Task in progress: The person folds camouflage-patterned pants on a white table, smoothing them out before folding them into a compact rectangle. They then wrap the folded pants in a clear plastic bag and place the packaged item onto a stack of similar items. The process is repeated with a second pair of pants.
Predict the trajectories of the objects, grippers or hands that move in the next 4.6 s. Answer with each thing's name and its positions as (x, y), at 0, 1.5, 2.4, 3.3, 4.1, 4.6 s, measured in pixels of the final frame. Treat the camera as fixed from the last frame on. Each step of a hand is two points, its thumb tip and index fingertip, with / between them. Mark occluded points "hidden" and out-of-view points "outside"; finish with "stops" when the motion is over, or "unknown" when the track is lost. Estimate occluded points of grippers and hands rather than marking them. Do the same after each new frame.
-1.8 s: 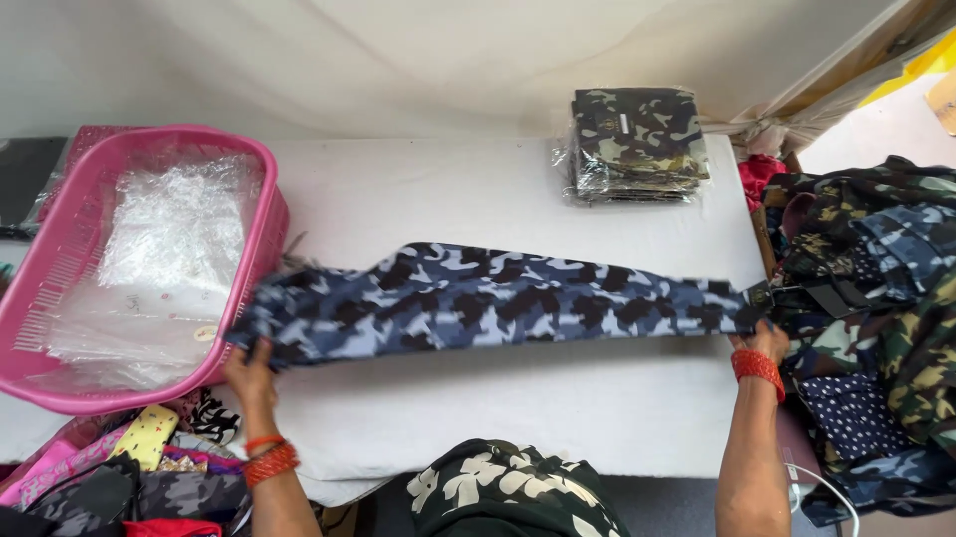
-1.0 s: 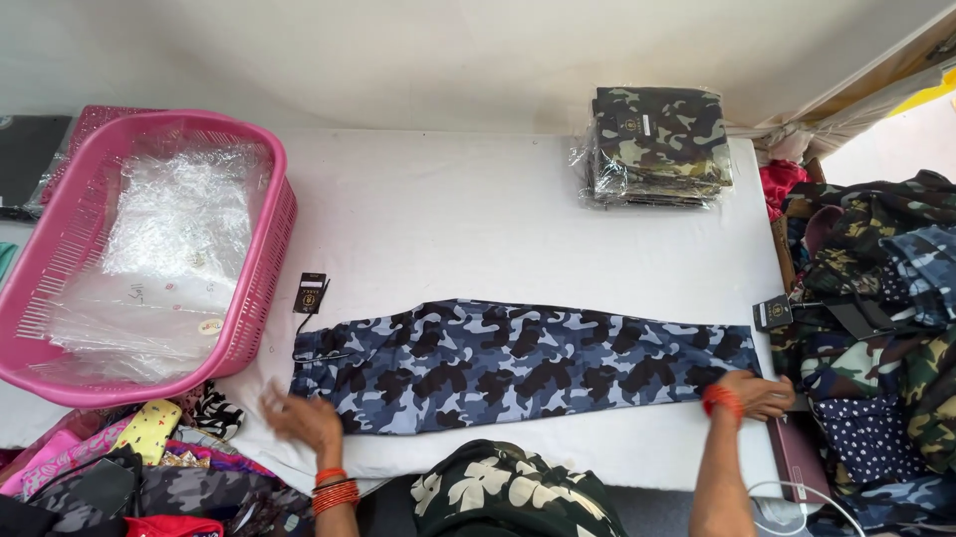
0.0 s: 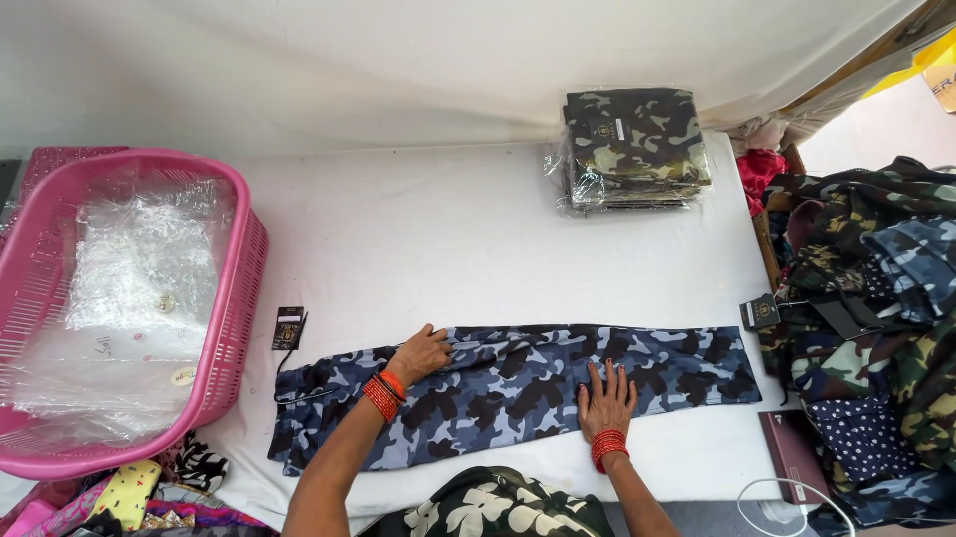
blue camouflage pants: (493, 388) (484, 381) (492, 378) (487, 374) (483, 373) (497, 367)
left hand: (439, 361)/(440, 363) (362, 381)/(347, 366) (451, 348)/(444, 326) (434, 353)/(432, 334) (459, 387)/(443, 361) (435, 441)/(416, 409)
right hand: (581, 388)/(591, 363) (584, 384)/(593, 360) (583, 384)/(595, 360) (706, 335)/(723, 320) (666, 332)/(690, 307) (695, 359)/(728, 336)

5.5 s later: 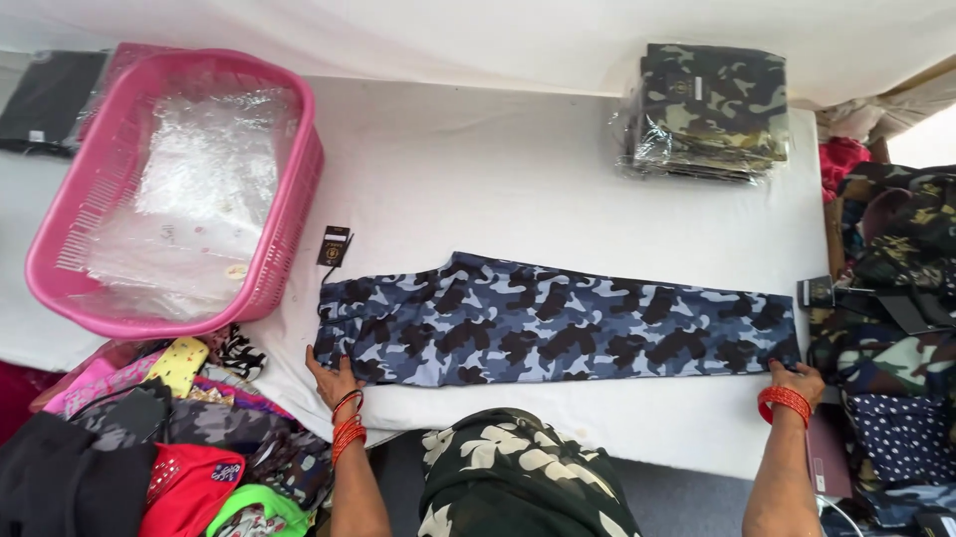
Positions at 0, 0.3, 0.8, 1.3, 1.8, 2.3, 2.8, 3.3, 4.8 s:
blue camouflage pants: (520, 322) (526, 318) (512, 283) (509, 283) (507, 286) (507, 281) (509, 286) (495, 287) (497, 284)
left hand: (344, 359)/(306, 350) (341, 300)/(347, 296) (417, 262)/(391, 241) (449, 333)/(434, 306) (432, 325)/(425, 306) (466, 268)/(471, 251) (457, 346)/(436, 319) (393, 351)/(378, 331) (397, 364)/(384, 338)
right hand: (774, 363)/(800, 367) (805, 322)/(795, 327) (694, 276)/(724, 258) (587, 329)/(593, 300) (745, 297)/(772, 281) (750, 297)/(774, 282) (699, 306)/(740, 289) (739, 322)/(786, 319) (733, 331)/(766, 315)

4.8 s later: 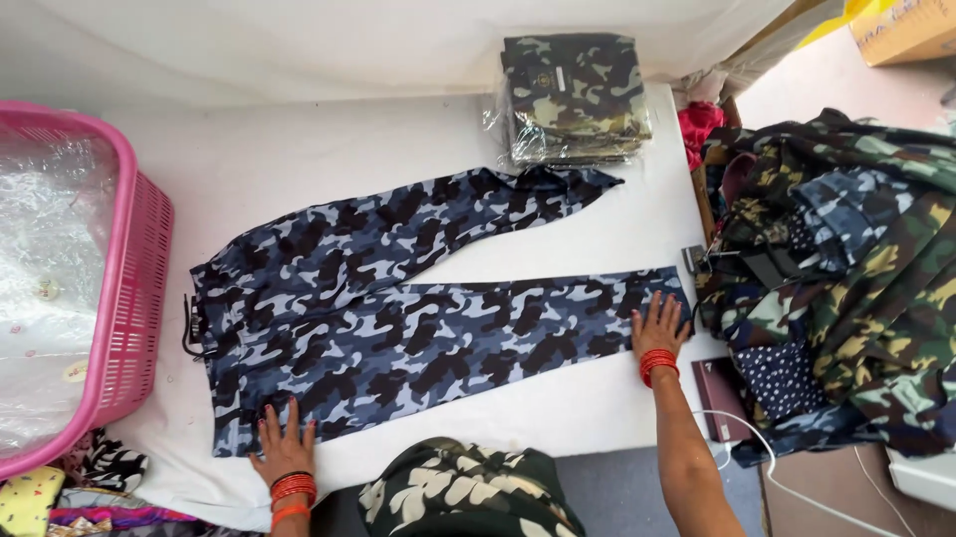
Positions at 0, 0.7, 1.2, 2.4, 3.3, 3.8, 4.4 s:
blue camouflage pants: (403, 313) (400, 312) (406, 314) (400, 307) (426, 344) (428, 341) (431, 350)
left hand: (313, 421)/(292, 397) (310, 423)/(281, 398) (268, 293)/(269, 283) (213, 312)/(211, 297) (230, 434)/(240, 424) (236, 441)/(248, 429) (352, 327)/(362, 312)
right hand: (632, 309)/(656, 288) (639, 286)/(667, 269) (572, 234)/(573, 206) (625, 223)/(619, 218) (707, 313)/(697, 308) (691, 331)/(682, 322) (664, 287)/(663, 262)

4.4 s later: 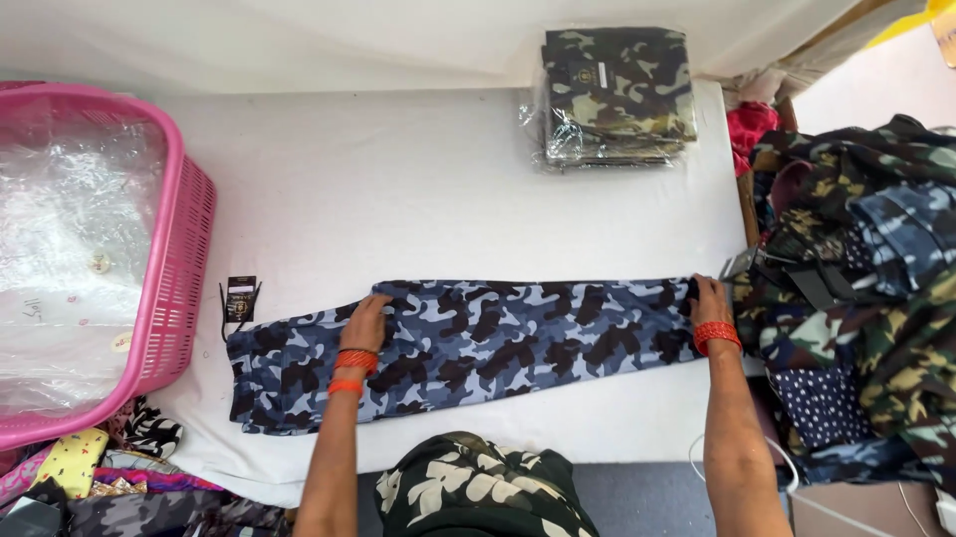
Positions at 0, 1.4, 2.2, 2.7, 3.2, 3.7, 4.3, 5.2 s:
left hand: (377, 314)/(387, 300) (393, 302)/(383, 274) (438, 300)/(412, 272) (433, 380)/(412, 348) (318, 405)/(285, 389) (290, 413)/(268, 415) (357, 337)/(343, 310) (307, 364)/(267, 357)
right hand: (693, 298)/(695, 273) (679, 277)/(711, 272) (680, 285)/(699, 262) (676, 314)/(714, 308) (604, 348)/(638, 330) (597, 352)/(628, 333) stops

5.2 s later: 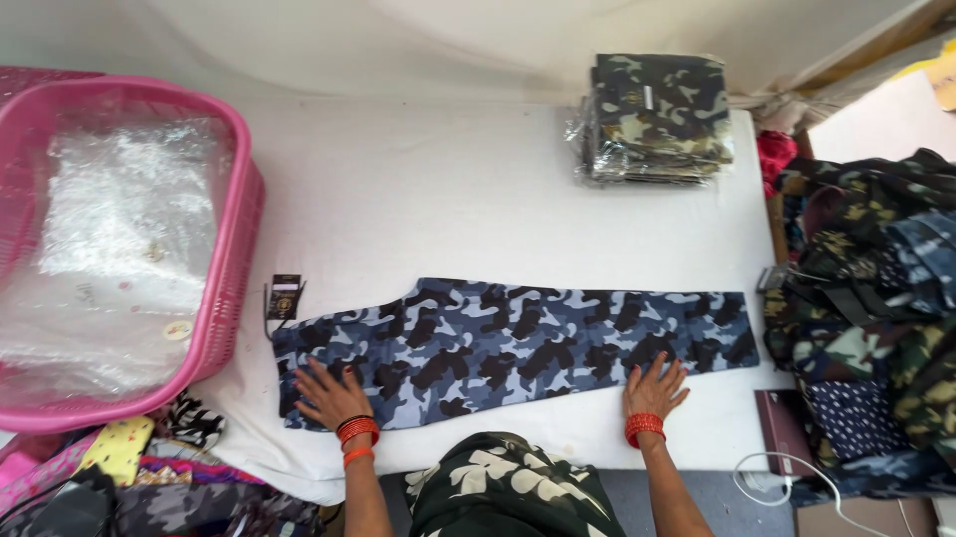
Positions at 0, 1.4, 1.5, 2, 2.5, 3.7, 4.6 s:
blue camouflage pants: (485, 348) (472, 336) (459, 335) (438, 342) (432, 347) (434, 344) (441, 343)
left hand: (347, 365)/(307, 358) (472, 363)/(481, 359) (476, 341)/(496, 342) (505, 324)/(499, 333) (464, 331)/(461, 330) (429, 349)/(411, 326) (448, 358)/(426, 329)
right hand: (635, 366)/(665, 350) (612, 323)/(624, 320) (553, 344)/(560, 336) (506, 418)/(504, 398) (525, 387)/(543, 391) (539, 395)/(545, 387) (579, 326)/(586, 340)

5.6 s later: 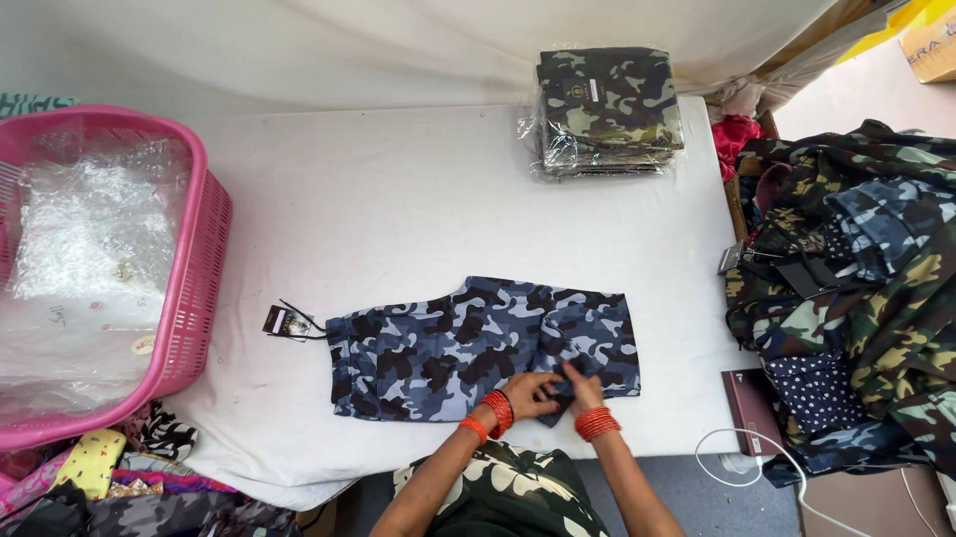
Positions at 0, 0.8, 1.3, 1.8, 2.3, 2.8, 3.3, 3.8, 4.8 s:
left hand: (550, 402)/(556, 372) (460, 292)/(467, 266) (457, 331)/(472, 313) (497, 348)/(490, 308) (520, 338)/(522, 313) (555, 370)/(558, 361) (498, 350)/(488, 340) (480, 356)/(456, 325) (504, 340)/(509, 329)
right hand: (566, 362)/(572, 363) (536, 291)/(532, 260) (538, 311)/(528, 296) (512, 341)/(514, 301) (621, 371)/(667, 355) (613, 375)/(656, 365) (583, 356)/(601, 334) (611, 347)/(641, 326) (631, 327)/(629, 318)

